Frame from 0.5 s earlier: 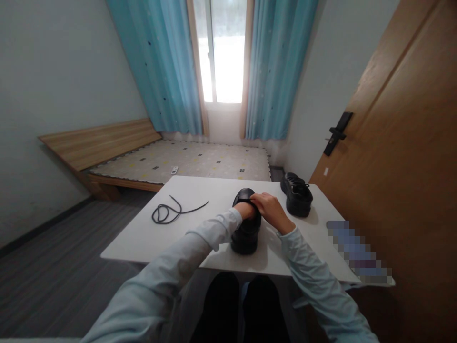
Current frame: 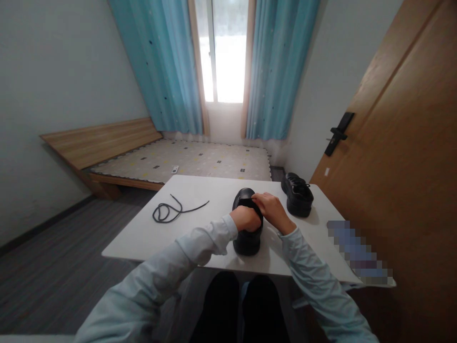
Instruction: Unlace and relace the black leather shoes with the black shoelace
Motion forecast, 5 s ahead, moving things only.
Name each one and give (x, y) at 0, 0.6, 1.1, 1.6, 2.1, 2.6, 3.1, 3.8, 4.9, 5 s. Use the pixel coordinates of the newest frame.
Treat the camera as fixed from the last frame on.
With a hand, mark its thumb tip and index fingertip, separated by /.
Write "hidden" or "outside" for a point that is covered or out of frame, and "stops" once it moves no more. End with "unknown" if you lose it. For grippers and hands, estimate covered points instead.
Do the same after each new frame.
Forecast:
black shoelace: (171, 212) (171, 212) (171, 212) (171, 212) (171, 212) (171, 212) (182, 210) stops
right hand: (254, 201)/(251, 200) (254, 200)/(252, 200) (254, 200)/(252, 200) (254, 200)/(252, 200) (253, 203)/(252, 203) (253, 208)/(249, 206) (252, 215)/(250, 211) (249, 197)/(249, 199) (241, 199)/(244, 199) (243, 201)/(244, 199)

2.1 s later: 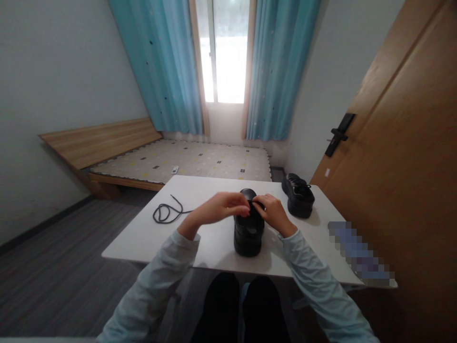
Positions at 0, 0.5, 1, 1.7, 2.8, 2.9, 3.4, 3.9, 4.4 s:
black shoelace: (170, 212) (170, 212) (182, 211) (180, 208) (181, 209) stops
left hand: (247, 209)/(246, 211) (185, 185)/(174, 186) (176, 197)/(171, 196) (221, 183)/(222, 184) (237, 197)/(236, 198) (236, 196)/(235, 198) (236, 200)/(236, 201) stops
right hand: (254, 204)/(253, 204) (254, 209)/(250, 207) (252, 216)/(250, 212) (249, 198)/(249, 200) (242, 200)/(244, 200) stops

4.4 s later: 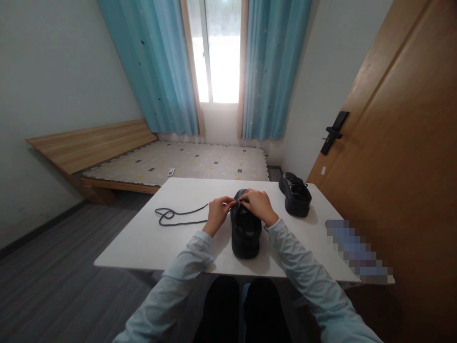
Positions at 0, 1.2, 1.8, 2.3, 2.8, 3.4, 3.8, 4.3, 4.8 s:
black shoelace: (179, 215) (180, 216) (183, 215) (184, 215) (187, 217) stops
left hand: (236, 202)/(236, 203) (238, 199)/(242, 198) (246, 196)/(248, 194) (253, 193)/(255, 194) (256, 198)/(257, 199) (253, 199)/(256, 202) (255, 200)/(255, 201) (256, 200)/(256, 200) (245, 188)/(237, 183)
right hand: (241, 202)/(239, 202) (245, 196)/(244, 198) (251, 193)/(251, 194) (256, 201)/(254, 195) (262, 203)/(257, 200) (262, 203)/(257, 201) (258, 200)/(258, 202) (261, 205)/(260, 205) (262, 206)/(264, 206)

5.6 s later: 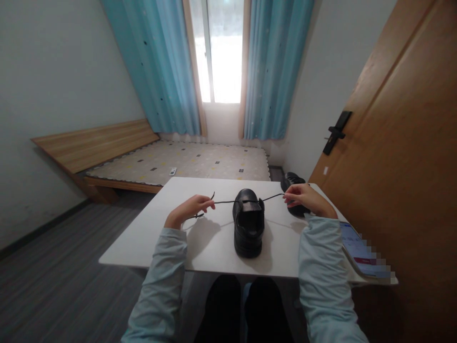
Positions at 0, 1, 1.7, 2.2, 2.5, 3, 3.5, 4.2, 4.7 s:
black shoelace: (226, 202) (245, 201) (250, 201) (249, 201) (250, 192) (253, 190) (246, 189) (251, 169) (253, 158)
left hand: (215, 202)/(214, 210) (186, 198)/(184, 202) (165, 175)/(162, 174) (233, 167)/(237, 162) (254, 177)/(250, 168) (258, 177)/(251, 167) (257, 175)/(251, 175) (257, 128)/(250, 134) (262, 95)/(253, 99)
right hand: (282, 197)/(286, 198) (341, 183)/(344, 181) (348, 170)/(350, 170) (271, 162)/(271, 159) (255, 174)/(256, 167) (253, 174)/(254, 185) (249, 177)/(248, 187) (238, 179)/(238, 186) (241, 193)/(244, 195)

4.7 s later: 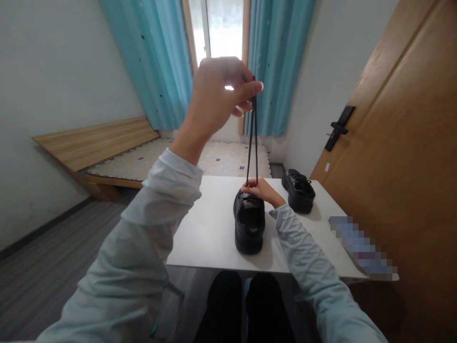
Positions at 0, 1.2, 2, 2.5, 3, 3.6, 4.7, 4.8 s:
black shoelace: (253, 152) (254, 149) (225, 193) (227, 200) (233, 199) (235, 199) (235, 195) (236, 195)
left hand: (262, 84)/(253, 89) (266, 86)/(258, 90) (229, 173)/(225, 175) (236, 194)/(238, 194) (237, 198)/(238, 198) (240, 198)/(238, 199) (236, 193)/(241, 191) (236, 193)/(243, 189)
right hand: (241, 190)/(244, 192) (266, 159)/(256, 154) (241, 190)/(247, 194) (243, 201)/(245, 201) (243, 201)/(244, 200) (246, 199)/(243, 199) (253, 199)/(252, 201) (255, 199)/(254, 201)

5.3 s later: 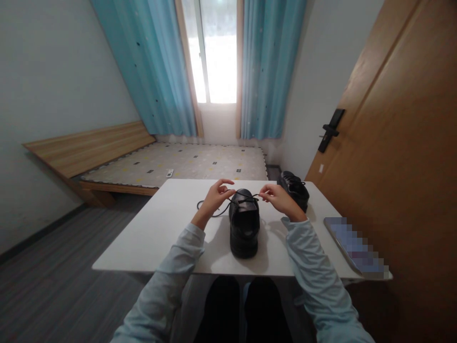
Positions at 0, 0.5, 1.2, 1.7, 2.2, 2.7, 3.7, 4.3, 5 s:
black shoelace: (237, 195) (245, 197) (255, 196) (257, 196) (258, 197) (257, 196) (256, 194) (250, 199) (242, 199)
left hand: (235, 191)/(234, 186) (233, 193)/(232, 197) (244, 197)/(242, 198) (242, 197)/(240, 200) (251, 196)/(248, 196) (256, 203)/(255, 205) (254, 201)/(255, 205) (242, 193)/(243, 196) (228, 185)/(226, 190)
right hand: (257, 194)/(260, 197) (271, 186)/(275, 189) (299, 176)/(299, 181) (300, 179)/(298, 180) (292, 198)/(289, 199) (282, 190)/(285, 190) (256, 204)/(259, 204) (261, 197)/(262, 200) (255, 200)/(259, 203)

